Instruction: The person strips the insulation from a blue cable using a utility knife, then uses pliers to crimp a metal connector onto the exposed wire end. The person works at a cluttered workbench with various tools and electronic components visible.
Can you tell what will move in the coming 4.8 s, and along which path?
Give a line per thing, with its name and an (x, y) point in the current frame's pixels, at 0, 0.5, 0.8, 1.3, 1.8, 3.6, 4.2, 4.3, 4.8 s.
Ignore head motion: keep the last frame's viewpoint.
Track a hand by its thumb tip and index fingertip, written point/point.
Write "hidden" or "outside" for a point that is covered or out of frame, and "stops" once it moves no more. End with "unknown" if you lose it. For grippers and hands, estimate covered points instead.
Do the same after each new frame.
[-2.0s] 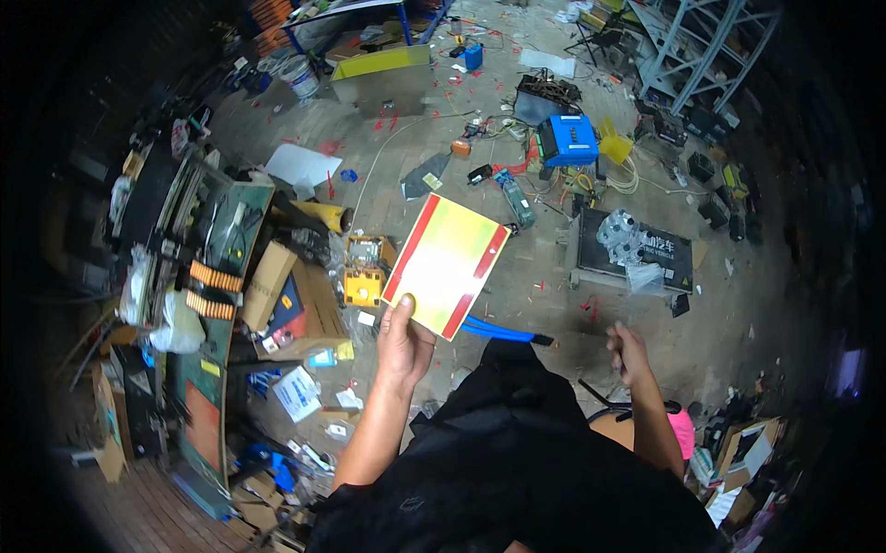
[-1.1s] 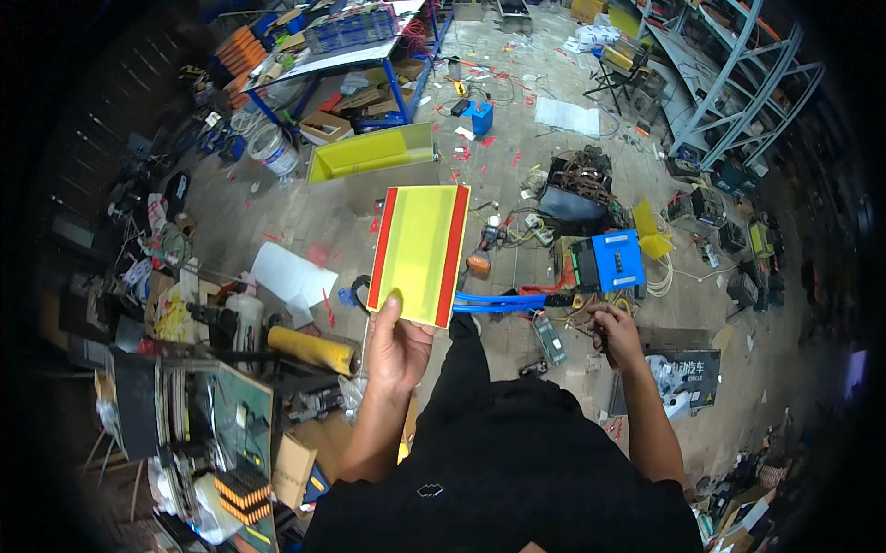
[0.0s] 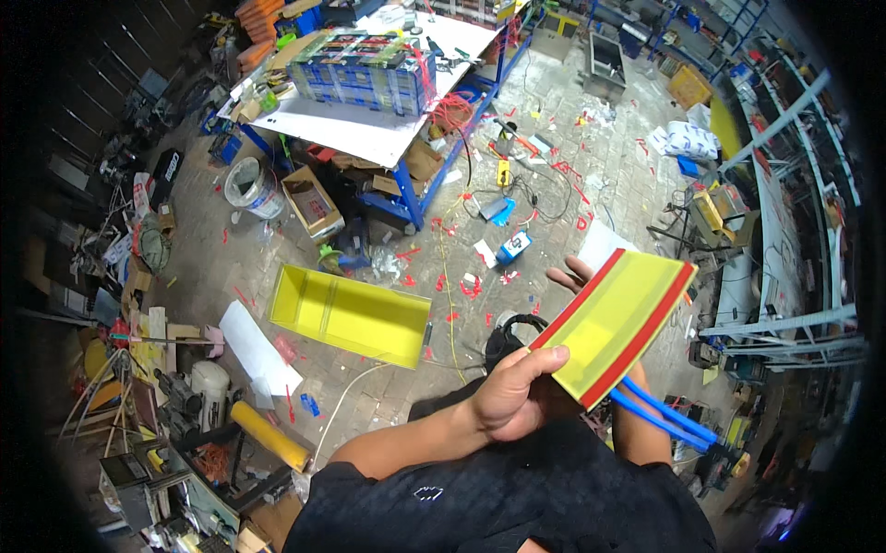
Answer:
yellow and black battery management board with blue cables: (613, 325) (662, 121) (644, 50) (538, 27) (526, 45) (491, 120) (496, 106) (501, 102) (495, 112)
left hand: (560, 350)/(592, 334) (629, 132)/(656, 144) (604, 53)/(630, 61) (529, 51)/(548, 50) (518, 60)/(540, 61) (470, 119)/(484, 128) (478, 119)/(491, 119) (483, 120)/(498, 120) (470, 132)/(478, 141)
right hand: (607, 285)/(575, 255) (630, 147)/(599, 147) (625, 67)/(610, 71) (557, 62)/(558, 63) (541, 70)/(540, 72) (448, 88)/(441, 83) (514, 91)/(499, 94) (511, 80)/(499, 91) (504, 90)/(495, 101)

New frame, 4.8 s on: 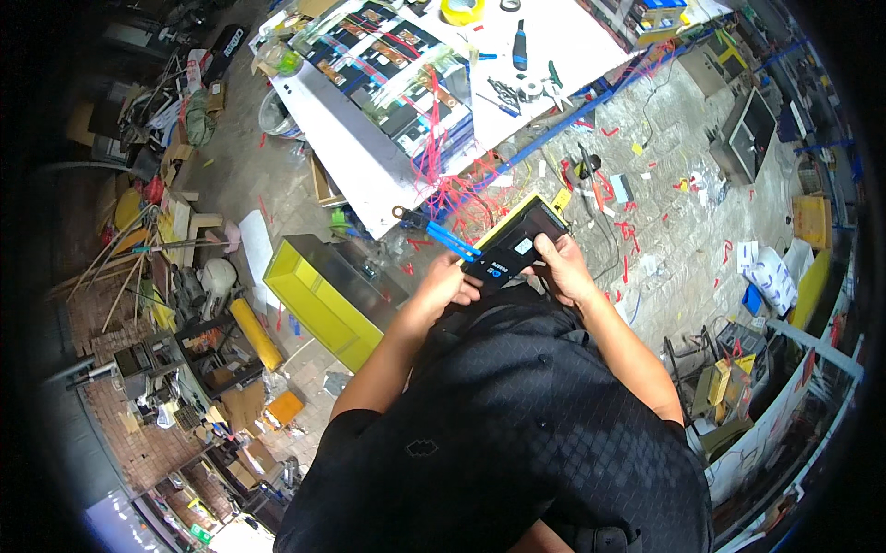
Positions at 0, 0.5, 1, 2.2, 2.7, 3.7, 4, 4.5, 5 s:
yellow and black battery management board with blue cables: (515, 245) (501, 257) (510, 246) (503, 267) (517, 273) (502, 241) (461, 256) (425, 284) (407, 283)
left hand: (467, 255)/(477, 261) (413, 222)/(449, 210) (428, 208)/(454, 205) (422, 201)/(448, 232) (406, 143)/(443, 177) (453, 138)/(488, 153) (443, 204)/(469, 215) (425, 252)/(441, 268) (433, 271)/(448, 275)
right hand: (537, 236)/(526, 226) (531, 247)/(517, 250) (536, 236)/(526, 240) (498, 215)/(482, 201) (484, 182)/(478, 162) (499, 235)/(501, 211) (520, 221)/(515, 220) (560, 95)/(563, 98) (515, 50)/(533, 42)

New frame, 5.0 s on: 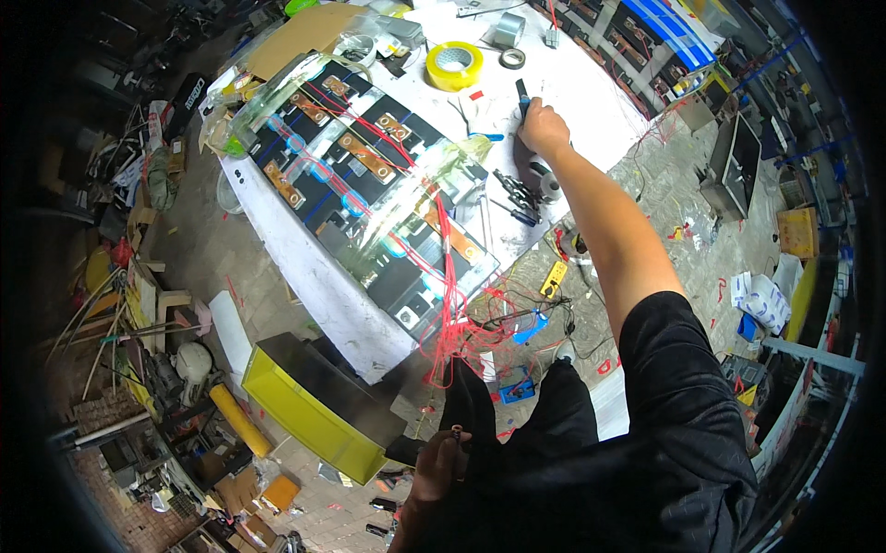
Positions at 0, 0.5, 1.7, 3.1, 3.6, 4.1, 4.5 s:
blue and black utility knife: (526, 108) (619, 382) (637, 438) (638, 441) (637, 442) (633, 440) (632, 436)
left hand: (451, 439)/(467, 436) (519, 411)/(532, 406) (588, 409)/(590, 414) (590, 412)/(592, 416) (591, 414)/(582, 429) (595, 420)/(590, 428) (595, 424)/(593, 425)
right hand: (518, 123)/(538, 110) (609, 384)/(608, 360) (622, 446)/(625, 419) (619, 446)/(633, 436) (617, 449)/(634, 438) (615, 446)/(631, 434) (611, 441)/(628, 433)

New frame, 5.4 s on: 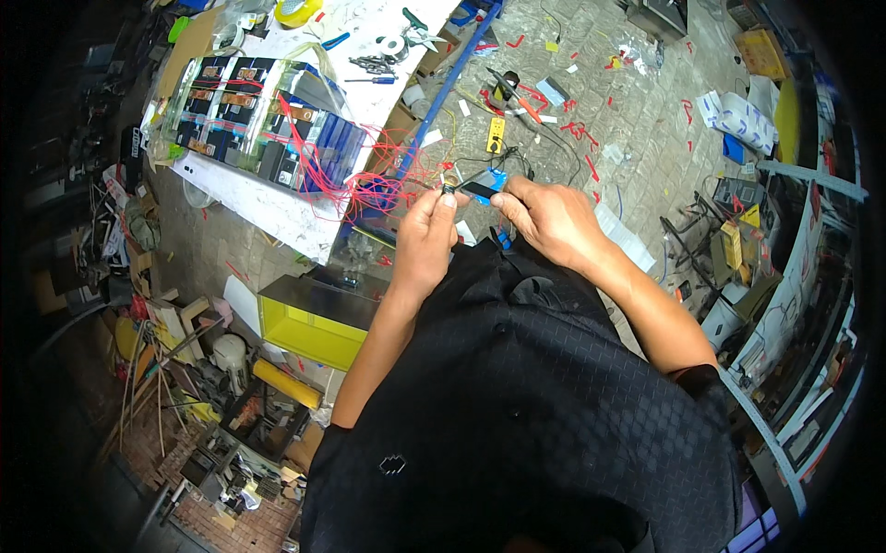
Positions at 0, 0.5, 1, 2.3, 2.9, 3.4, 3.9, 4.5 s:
yellow and black battery management board with blue cables: (371, 235) (375, 233) (379, 225) (388, 217) (394, 214) (394, 212) (388, 208) (384, 213)
blue and black utility knife: (501, 199) (496, 201) (500, 213) (511, 217) (517, 218) (517, 220) (543, 229) (507, 213)
left hand: (449, 198)/(466, 203) (455, 206)/(466, 213) (461, 217)/(469, 229) (473, 224)/(477, 240) (479, 228)/(481, 242) (479, 228)/(481, 241) (473, 222)/(477, 233) (468, 223)/(473, 232)
right hand: (500, 205)/(518, 203) (494, 205)/(512, 207) (496, 216)/(513, 224) (501, 221)/(521, 223) (508, 226)/(530, 225) (505, 223)/(528, 233) (508, 188)/(527, 222) (495, 218)/(517, 215)

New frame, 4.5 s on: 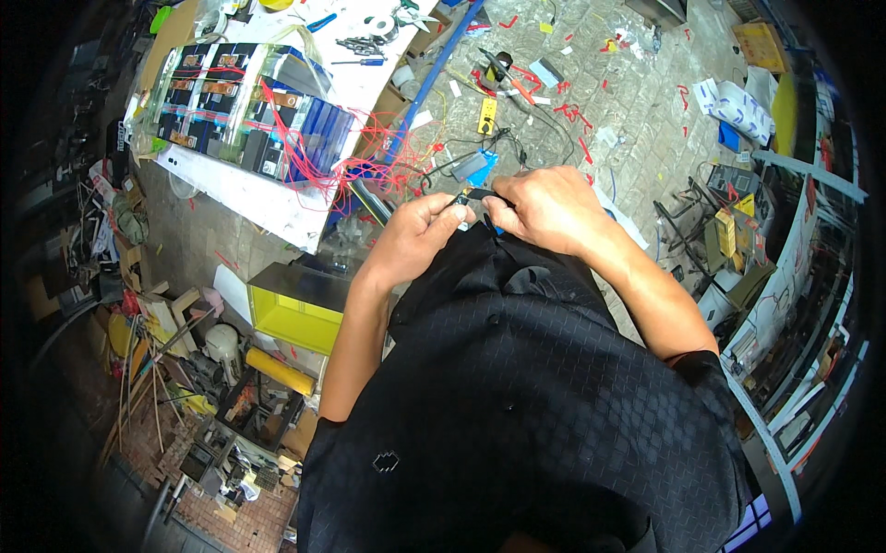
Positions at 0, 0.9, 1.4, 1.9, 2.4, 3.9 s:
yellow and black battery management board with blue cables: (374, 203) (379, 200) (384, 202) (385, 217) (391, 224) (379, 201)
blue and black utility knife: (504, 202) (515, 214) (517, 224) (517, 237) (526, 265) (496, 197)
left hand: (463, 212)/(468, 221) (469, 222)/(469, 245) (472, 232)/(471, 252) (478, 246)/(472, 272) (483, 234)/(484, 266) (475, 196)/(482, 206)
right hand: (491, 207)/(514, 204) (505, 224)/(526, 216) (511, 236)/(528, 229) (511, 251)/(534, 245) (521, 279)/(544, 268) (499, 210)/(511, 203)

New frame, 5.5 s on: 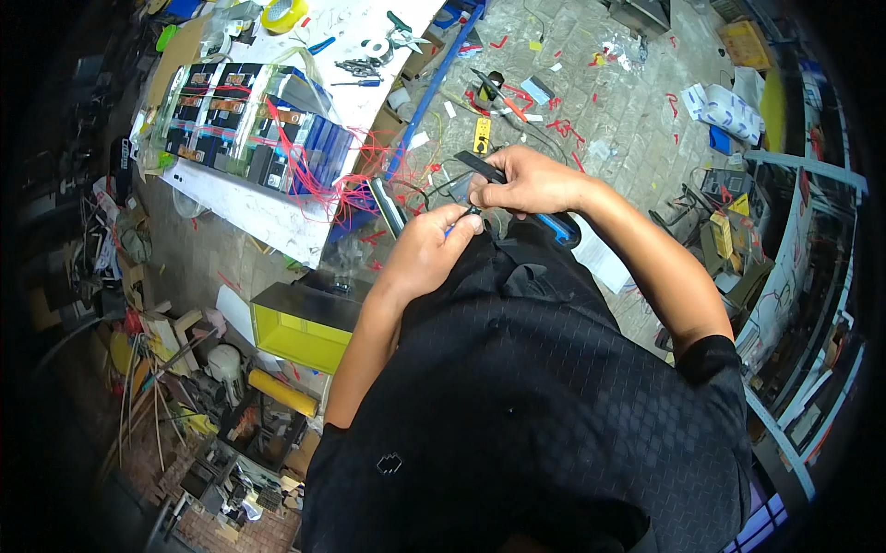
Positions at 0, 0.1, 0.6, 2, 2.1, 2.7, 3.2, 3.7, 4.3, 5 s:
yellow and black battery management board with blue cables: (389, 210) (391, 212) (377, 228) (382, 238) stops
blue and black utility knife: (519, 196) (517, 198) (567, 174) (465, 215) (466, 215) (467, 215) (469, 211) (511, 173) (456, 205) (462, 212)
left hand: (472, 222)/(472, 229) (475, 228)/(474, 236) (461, 223)/(464, 236) (450, 214)/(449, 224) (450, 212)/(449, 224) (450, 212)/(451, 230) (453, 210)/(459, 222) (447, 203)/(457, 213) (446, 205)/(447, 221) (446, 208)/(453, 223)
right hand: (478, 199)/(480, 200) (480, 206)/(486, 206) (530, 165)/(546, 170) (470, 228)/(484, 221) (469, 228)/(483, 221) (471, 231)/(485, 221) (476, 224)/(490, 215) (508, 190)/(519, 190) (464, 220)/(474, 210) (470, 226)/(482, 218)

